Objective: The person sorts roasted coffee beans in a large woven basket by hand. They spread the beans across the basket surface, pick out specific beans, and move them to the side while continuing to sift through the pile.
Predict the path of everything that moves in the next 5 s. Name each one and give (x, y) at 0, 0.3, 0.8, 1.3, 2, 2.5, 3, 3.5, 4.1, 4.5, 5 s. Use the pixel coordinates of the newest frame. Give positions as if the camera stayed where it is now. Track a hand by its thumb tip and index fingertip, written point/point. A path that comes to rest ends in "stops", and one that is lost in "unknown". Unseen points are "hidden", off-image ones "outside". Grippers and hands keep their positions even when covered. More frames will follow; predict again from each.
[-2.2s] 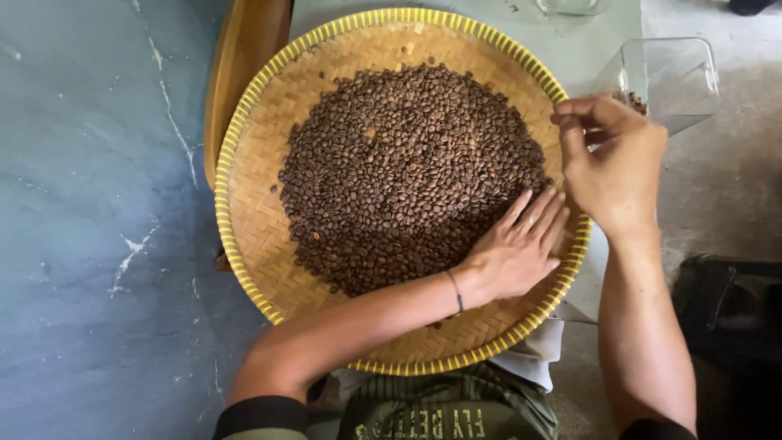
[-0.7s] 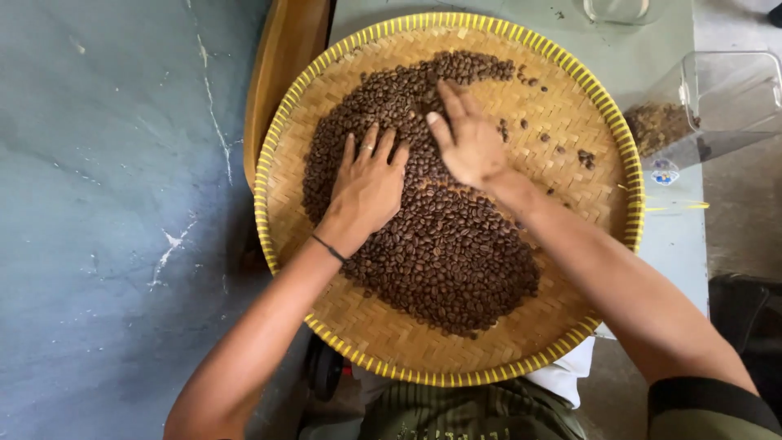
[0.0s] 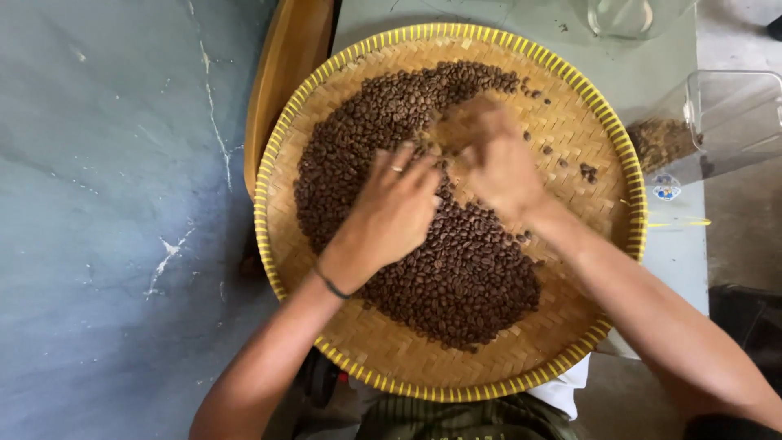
pile of roasted coffee beans: (409, 214) (407, 213) (406, 218) (401, 244) (390, 202) (379, 200) (367, 204) (378, 208) (373, 206) (370, 205) (364, 208)
left hand: (430, 201)/(437, 178) (456, 207)/(484, 176) (401, 168)/(387, 197) (417, 143)/(429, 132) (547, 329)/(577, 292) (477, 296)/(489, 277) (401, 271)/(402, 258) (467, 306)/(466, 296) (516, 249)/(512, 206) (431, 208)/(439, 172) (396, 213)/(420, 183)
right hand: (462, 152)/(459, 117) (473, 115)/(495, 70) (386, 123)/(383, 87) (378, 211)/(371, 181) (525, 178)/(543, 136) (455, 198)/(465, 162) (385, 185)/(401, 149) (446, 187)/(442, 159) (527, 178)/(522, 153) (490, 228)/(496, 188) (448, 366)/(422, 283)

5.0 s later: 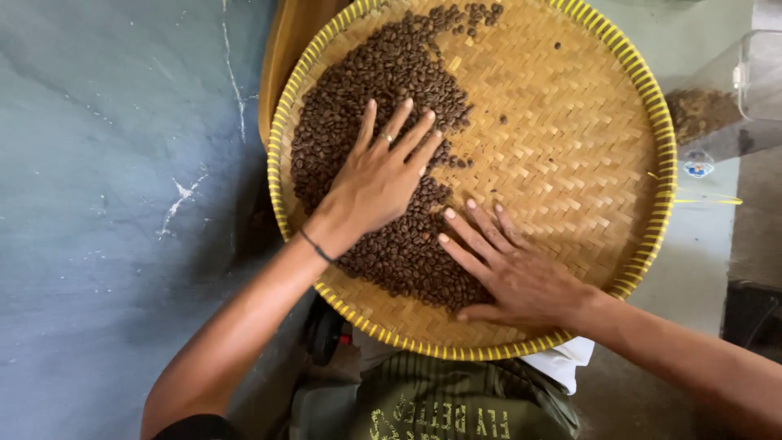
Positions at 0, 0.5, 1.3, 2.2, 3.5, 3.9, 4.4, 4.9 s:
pile of roasted coffee beans: (379, 159) (367, 148) (371, 144) (375, 149) (373, 152) (366, 160) (381, 166) (384, 170)
left hand: (412, 167)/(439, 137) (489, 314)/(480, 316) (463, 190)/(459, 136) (491, 160)/(476, 108) (479, 160)/(479, 134) (470, 151)/(460, 94) (415, 44)/(404, 18) (419, 33)/outside
right hand: (452, 324)/(433, 239) (390, 237)/(377, 147) (532, 52)/(540, 27) (567, 41)/(555, 25) (753, 66)/(746, 29) (487, 34)/outside (461, 38)/outside (439, 34)/(429, 4)

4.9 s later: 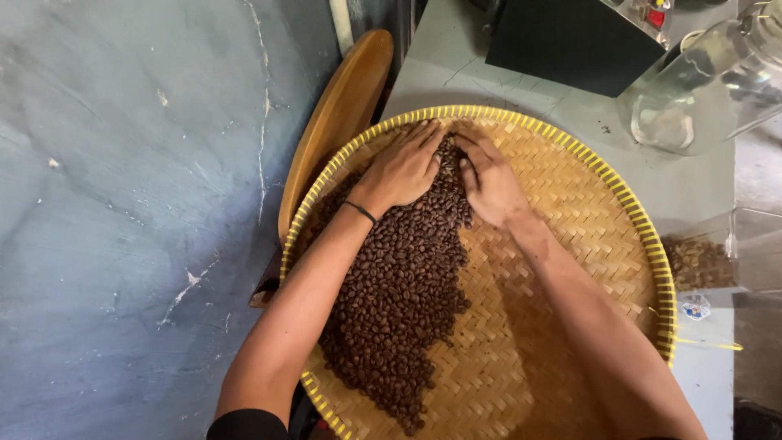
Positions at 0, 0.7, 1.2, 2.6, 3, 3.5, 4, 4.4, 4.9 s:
left hand: (439, 157)/(443, 128) (478, 221)/(463, 182) (504, 288)/(511, 245) (497, 265)/(516, 245) (493, 280)/(509, 275) (499, 290)/(509, 286) (511, 279)/(511, 277) (521, 342)/(543, 342) (532, 332)/(548, 328)
right hand: (457, 163)/(450, 137) (475, 209)/(463, 180) (535, 267)/(506, 251) (540, 255)/(531, 245) (564, 267)/(562, 255) (579, 280)/(571, 272) (576, 284)/(571, 275) (573, 324)/(569, 310) (596, 338)/(583, 329)

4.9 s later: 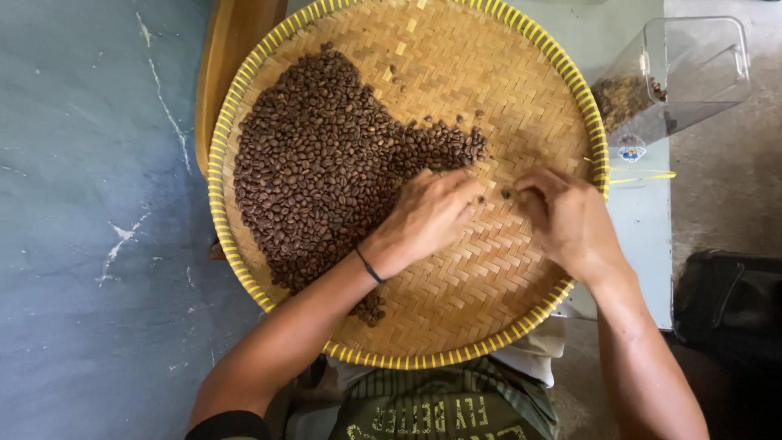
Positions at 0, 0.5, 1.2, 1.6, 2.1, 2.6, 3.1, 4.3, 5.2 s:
left hand: (466, 207)/(480, 199) (433, 250)/(461, 227) (477, 232)/(477, 199) (493, 198)/(485, 137) (485, 188)/(469, 159) (475, 184)/(467, 169) (474, 185)/(467, 169) (486, 191)/(478, 178) (459, 182)/(465, 172)
right hand: (524, 195)/(512, 191) (467, 255)/(470, 220) (537, 158)/(519, 157) (533, 164)/(519, 158) (498, 153)/(488, 146) (522, 159)/(510, 160) (540, 160)/(516, 160) (522, 163)/(510, 160) (492, 181)/(485, 172)

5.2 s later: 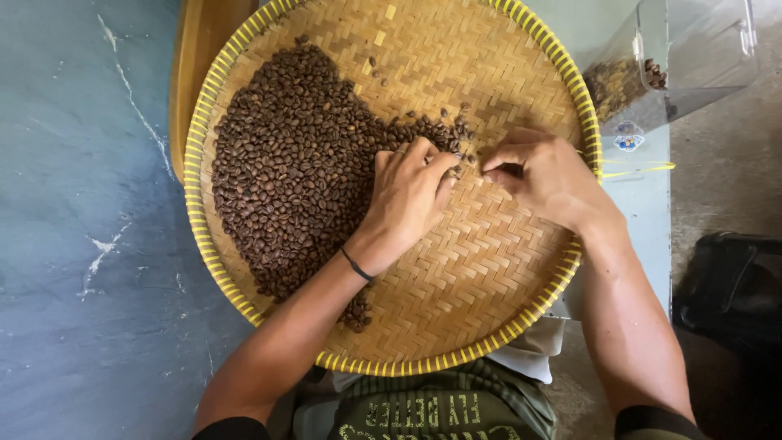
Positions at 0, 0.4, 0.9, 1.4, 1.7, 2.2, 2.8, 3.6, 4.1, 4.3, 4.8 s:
left hand: (446, 181)/(452, 170) (454, 171)/(448, 166) (454, 173)/(450, 170) (453, 180)/(458, 171) (455, 183)/(462, 175) (444, 178)/(448, 171) (470, 204)/(480, 207) (486, 275)/(488, 223) (489, 274)/(487, 226) (489, 272)/(492, 223) (488, 273)/(498, 211)
right hand: (478, 182)/(471, 173) (503, 160)/(503, 155) (509, 148)/(512, 136) (501, 162)/(493, 143) (486, 178)/(476, 160) (493, 174)/(492, 167) (512, 150)/(503, 146) (476, 130)/(462, 126) (507, 154)/(504, 148) (518, 154)/(506, 150) (525, 169)/(499, 172)

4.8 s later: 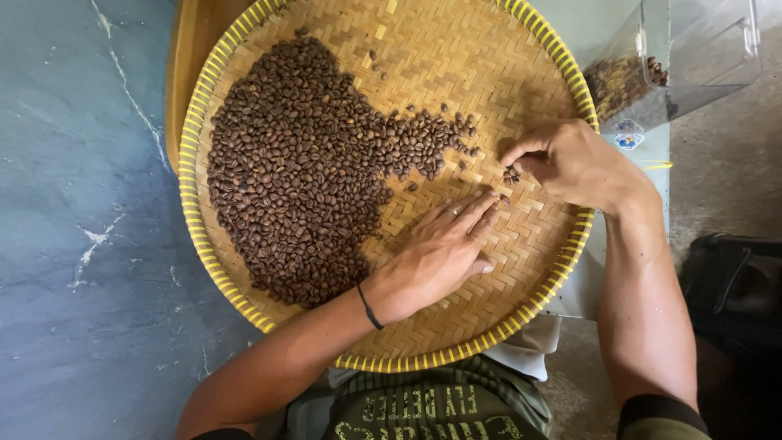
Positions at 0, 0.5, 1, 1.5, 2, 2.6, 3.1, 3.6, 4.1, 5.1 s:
left hand: (486, 270)/(498, 208) (487, 269)/(499, 202) (487, 270)/(495, 208) (418, 171)/(416, 176) (426, 130)/(432, 111) (413, 145)/(426, 137) (489, 192)/(484, 149) (463, 260)/(457, 202) (395, 187)/(398, 174) (373, 121)/(387, 119)
right hand: (525, 166)/(499, 169) (521, 176)/(501, 178) (518, 181)/(499, 187) (516, 167)/(499, 158) (522, 162)/(494, 154) (507, 161)/(502, 156) (502, 154)/(495, 142) (492, 159)/(474, 145) (462, 185)/(435, 169) (480, 181)/(450, 139)

